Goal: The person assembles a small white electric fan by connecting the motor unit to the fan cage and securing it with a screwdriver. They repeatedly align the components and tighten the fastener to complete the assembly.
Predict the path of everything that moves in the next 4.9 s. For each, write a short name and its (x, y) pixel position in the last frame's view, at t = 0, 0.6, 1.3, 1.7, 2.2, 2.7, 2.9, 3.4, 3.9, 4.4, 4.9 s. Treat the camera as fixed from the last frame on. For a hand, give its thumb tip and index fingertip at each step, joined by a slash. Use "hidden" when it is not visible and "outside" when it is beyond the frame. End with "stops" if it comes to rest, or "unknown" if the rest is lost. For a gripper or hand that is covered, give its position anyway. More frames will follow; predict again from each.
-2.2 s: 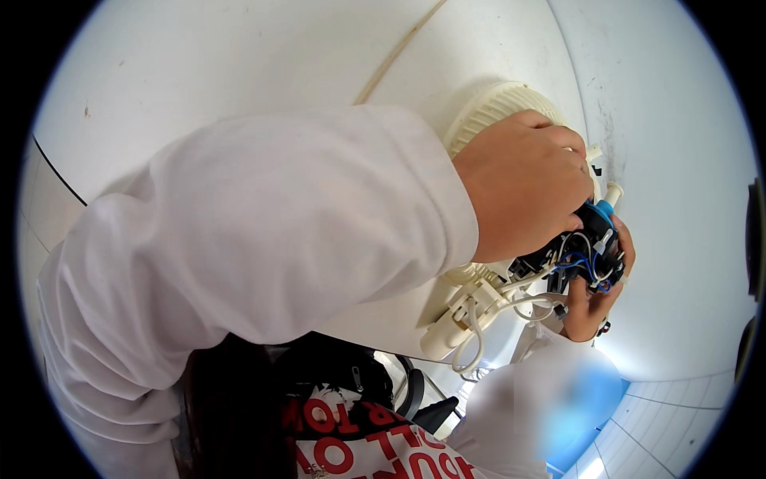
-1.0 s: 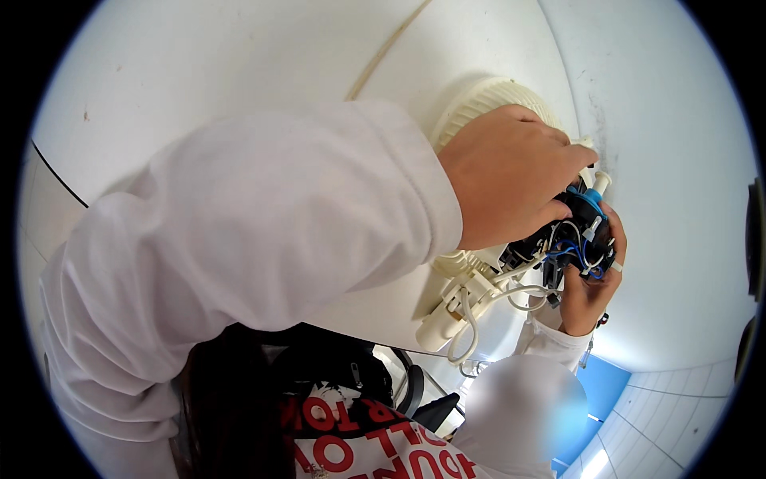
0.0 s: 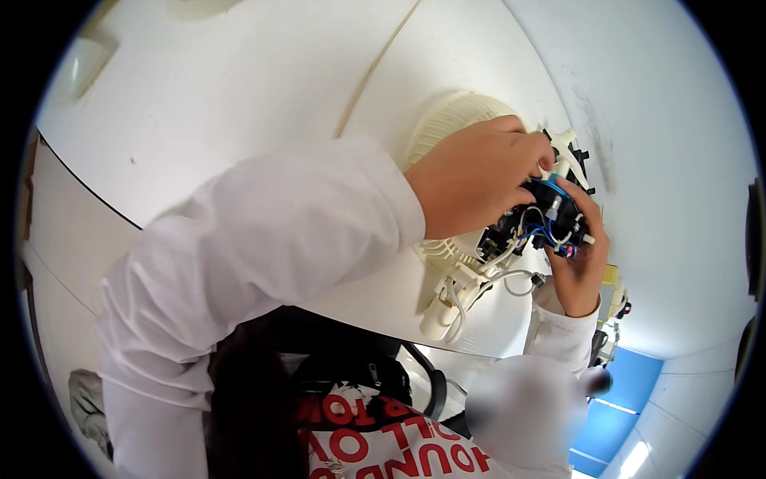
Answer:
cream fan cage with motor unit: (493, 192) (497, 190) (615, 178) (619, 237) (609, 306) (582, 315) (572, 320) (567, 327) stops
left hand: (523, 201)/(542, 170) (495, 120)/(456, 80) (689, 181)/(663, 120) (660, 310)/(672, 254) (577, 417)/(598, 385) (505, 474)/(450, 447) (501, 475)/(408, 456) outside/(375, 447) outside/(388, 432) outside/(400, 449) (498, 477)/(398, 428)
right hand: (548, 236)/(558, 182) (540, 227)/(559, 179) (552, 220)/(629, 219) (548, 256)/(605, 279) (516, 332)/(612, 321) (505, 333)/(587, 292) (501, 336)/(586, 296) (499, 346)/(585, 300) (500, 351)/(580, 302) (510, 339)/(586, 295) (498, 334)/(609, 299)

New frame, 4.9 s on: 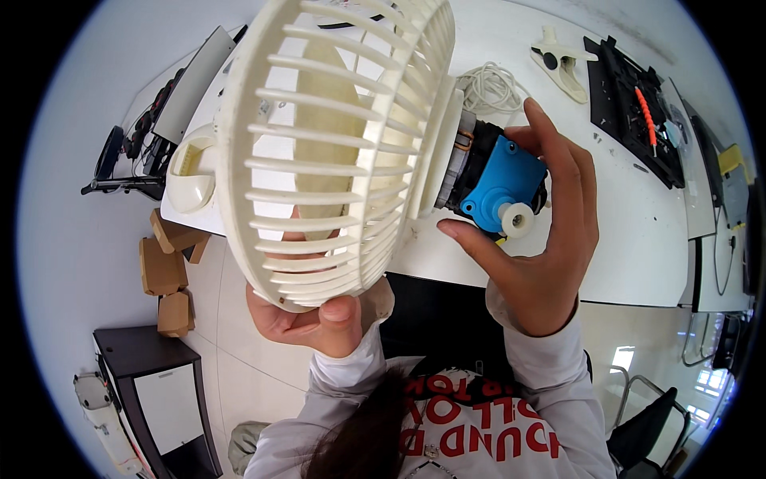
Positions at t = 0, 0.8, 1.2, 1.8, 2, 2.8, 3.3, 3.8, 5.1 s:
cream fan cage with motor unit: (373, 156) (363, 152) (358, 143) (398, 99) (403, 101) (426, 90) (432, 82) (432, 71) (422, 70)
left hand: (339, 312)/(259, 224) (333, 321)/(253, 231) (335, 278)/(257, 201) (377, 184)/(309, 118) (386, 177)/(319, 113) (428, 194)/(342, 114) (423, 162)/(352, 106) (426, 148)/(375, 110) (411, 151)/(354, 109)
right hand: (455, 221)/(529, 108) (465, 225)/(511, 141) (489, 217)/(511, 108) (523, 111)/(545, 93) (546, 124)/(536, 97) (574, 123)/(567, 96) (576, 110)/(563, 85) (562, 106)/(561, 82) (517, 120)/(531, 88)

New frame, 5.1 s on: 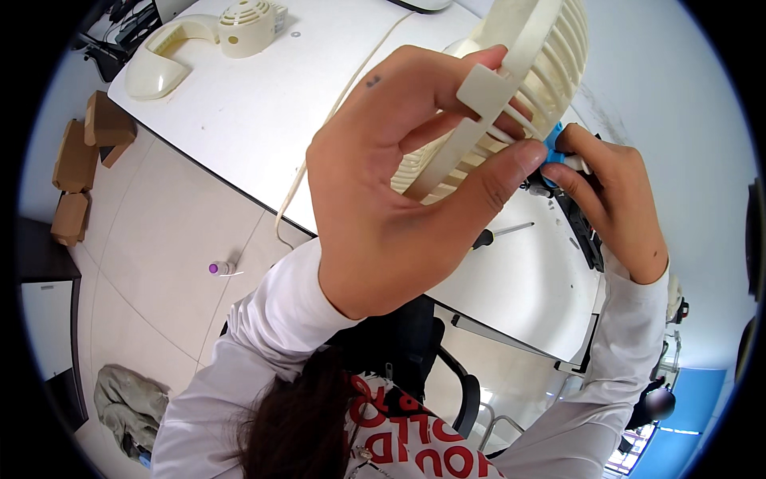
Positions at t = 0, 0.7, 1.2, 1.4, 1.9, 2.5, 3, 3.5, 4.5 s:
cream fan cage with motor unit: (521, 96) (511, 114) (515, 113) (521, 121) (526, 119) (530, 110) (517, 96) (506, 89) (498, 91)
left hand: (519, 156)/(498, 93) (503, 218)/(473, 75) (515, 182)/(492, 74) (519, 159)/(499, 83) (490, 82)/(481, 40) (560, 57)/(534, 35) (556, 34)/(537, 27) (557, 23)/(535, 30) (556, 28)/(529, 29)
right hand: (542, 169)/(562, 153) (549, 223)/(560, 170) (541, 237)/(545, 178) (538, 242)/(540, 184) (562, 209)/(568, 169) (568, 193)/(568, 158) (570, 177)/(566, 144) (571, 171)/(571, 139) (563, 180)/(572, 152)

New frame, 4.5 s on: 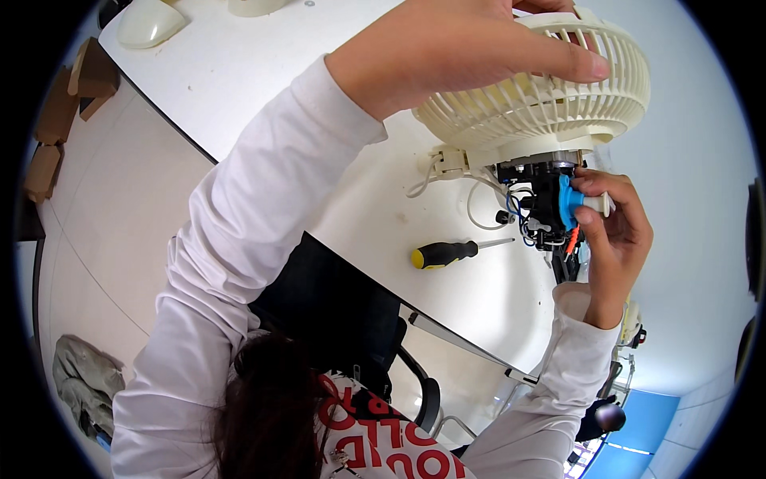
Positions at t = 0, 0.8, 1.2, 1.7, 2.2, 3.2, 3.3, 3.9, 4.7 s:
cream fan cage with motor unit: (534, 114) (531, 111) (533, 116) (530, 109) (523, 97) (512, 100) (513, 101) (505, 101) (538, 106)
left hand: (633, 86)/(588, 67) (631, 75)/(587, 66) (633, 76)/(591, 68) (632, 76)/(584, 55) (611, 21)/(571, 34) (577, 21)/(548, 39) (579, 18)/(550, 39) (566, 11)/(555, 32) (563, 30)/(542, 14)
right hand: (568, 211)/(583, 186) (571, 217)/(584, 187) (572, 218)/(584, 191) (575, 211)/(579, 171) (573, 197)/(573, 147) (585, 157)/(589, 127) (585, 157)/(589, 128) (591, 162)/(591, 112) (565, 160)/(582, 135)

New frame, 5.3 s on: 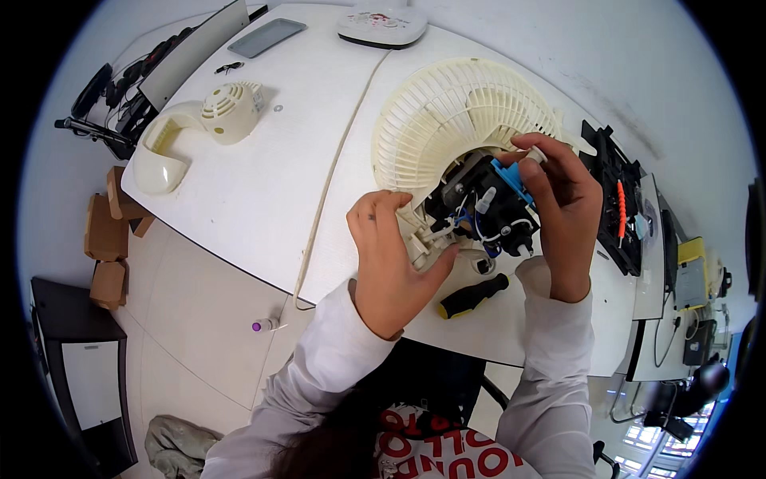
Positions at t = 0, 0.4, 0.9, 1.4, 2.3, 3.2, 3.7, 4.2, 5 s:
cream fan cage with motor unit: (464, 153) (482, 169) (488, 190) (510, 196) (521, 209) (488, 184) (480, 183) (474, 176) (469, 168)
left hand: (446, 251)/(407, 196) (438, 273)/(421, 238) (449, 285)/(431, 243) (459, 284)/(444, 242) (463, 283)/(447, 252) (529, 306)/(519, 229) (515, 250)/(520, 223) (516, 240)/(514, 208) (501, 249)/(502, 193)
right hand: (518, 161)/(514, 140) (543, 228)/(544, 185) (583, 260)/(563, 217) (605, 254)/(579, 226) (595, 251)/(572, 230) (565, 209)/(559, 211) (555, 213)/(558, 223) (549, 197)/(561, 215) (540, 208)/(527, 200)

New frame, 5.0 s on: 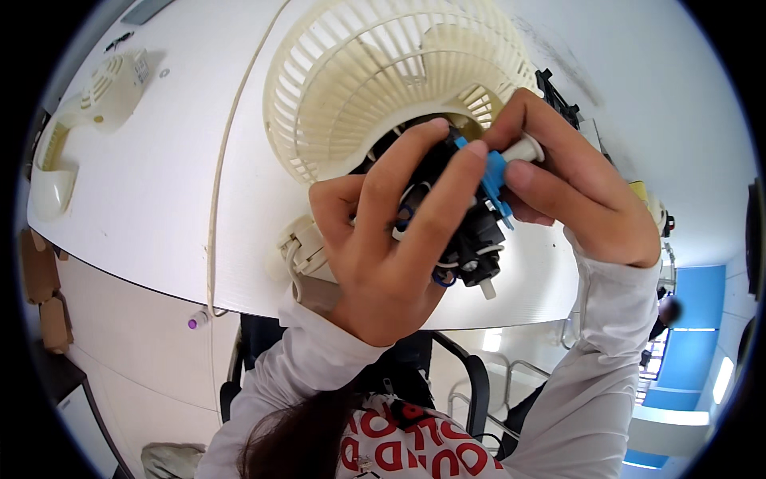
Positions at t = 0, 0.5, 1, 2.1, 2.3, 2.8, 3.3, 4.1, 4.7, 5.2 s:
cream fan cage with motor unit: (407, 117) (410, 112) (410, 116) (420, 149) (424, 152) (421, 155) (419, 158) (425, 158) (406, 162) (373, 168)
left hand: (451, 219)/(461, 152) (435, 206)/(434, 117) (433, 203)/(442, 116) (431, 172)/(391, 91) (427, 170)/(380, 86) (428, 153)/(372, 74) (425, 139)/(377, 68) (415, 156)/(365, 82) (411, 166)/(363, 95) (337, 164)/(362, 83)
right hand: (515, 173)/(492, 159) (462, 119)/(454, 123) (460, 130)/(455, 118) (470, 193)/(465, 145) (439, 202)/(454, 144) (411, 181)/(454, 143) (398, 176)/(433, 135) (394, 186)/(435, 146) (388, 172)/(417, 139) (380, 166)/(412, 135)

